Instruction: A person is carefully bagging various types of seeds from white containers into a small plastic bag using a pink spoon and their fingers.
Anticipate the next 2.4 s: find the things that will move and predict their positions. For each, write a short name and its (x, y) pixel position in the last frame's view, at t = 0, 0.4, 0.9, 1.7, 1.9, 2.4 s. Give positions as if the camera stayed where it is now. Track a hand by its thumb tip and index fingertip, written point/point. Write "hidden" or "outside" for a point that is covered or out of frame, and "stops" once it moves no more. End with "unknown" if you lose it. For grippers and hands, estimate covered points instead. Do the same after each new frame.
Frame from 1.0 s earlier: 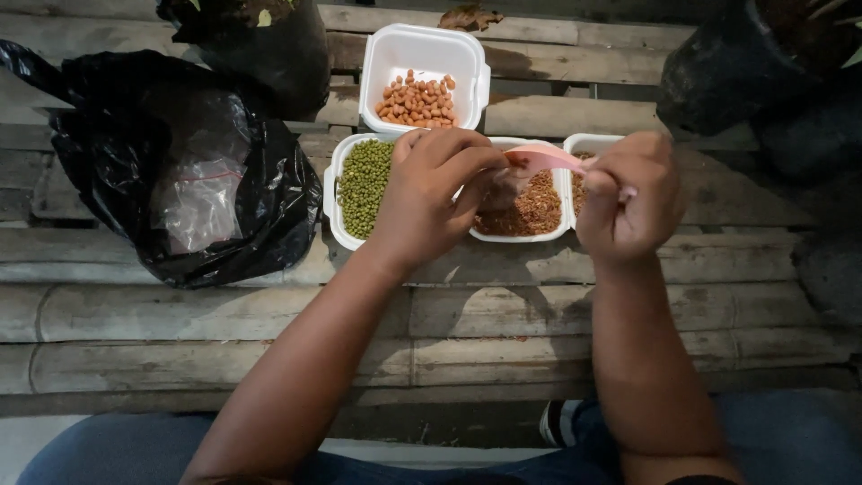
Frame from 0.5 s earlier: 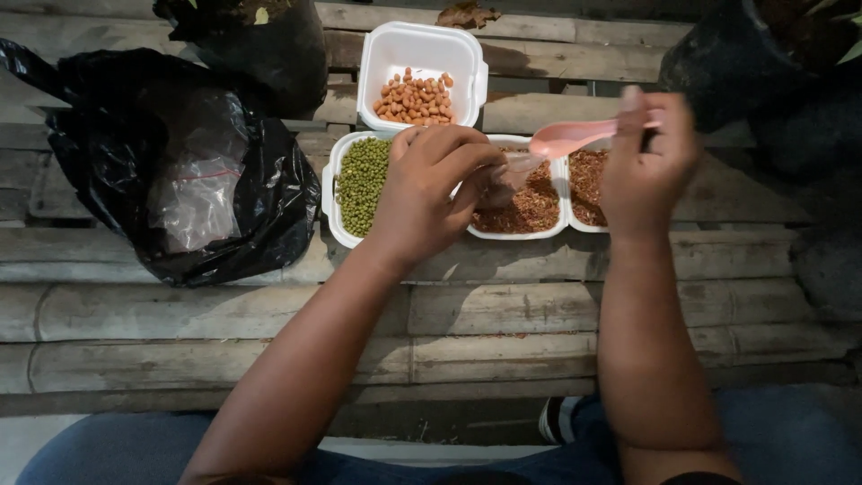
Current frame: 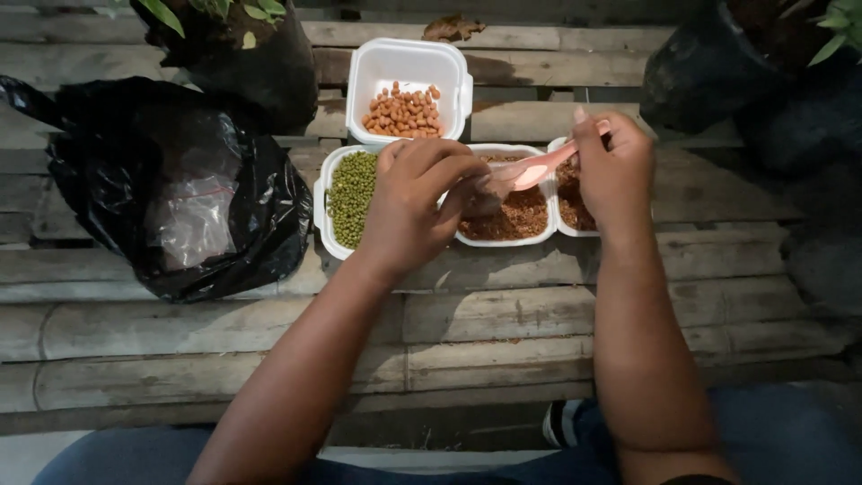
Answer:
pink plastic spoon: (547, 163) (577, 143) (561, 143) (576, 131) (555, 144) (583, 135)
right hand: (582, 114)/(575, 139) (617, 101)/(614, 125) (627, 100)/(600, 128) (630, 99)/(619, 113) (575, 109)/(580, 124) (636, 94)/(615, 121)

